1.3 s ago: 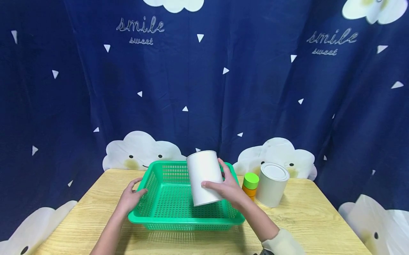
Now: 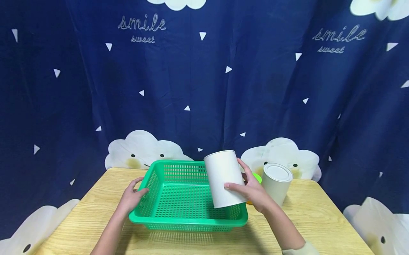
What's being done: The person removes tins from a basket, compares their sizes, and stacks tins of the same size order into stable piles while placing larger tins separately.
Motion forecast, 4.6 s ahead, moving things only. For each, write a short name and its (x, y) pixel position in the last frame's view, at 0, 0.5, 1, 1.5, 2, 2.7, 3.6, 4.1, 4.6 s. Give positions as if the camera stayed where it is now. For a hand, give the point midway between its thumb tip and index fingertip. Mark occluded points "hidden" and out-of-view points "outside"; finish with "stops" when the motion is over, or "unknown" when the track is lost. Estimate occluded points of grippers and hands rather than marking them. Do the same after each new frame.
large white tin can: (225, 178) (236, 178) (248, 174) (263, 173) (281, 171) (300, 171) (322, 176) (320, 183) (314, 188)
right hand: (233, 170) (246, 170) (259, 168) (275, 166) (293, 165) (314, 168) (334, 177) (330, 183) (322, 187)

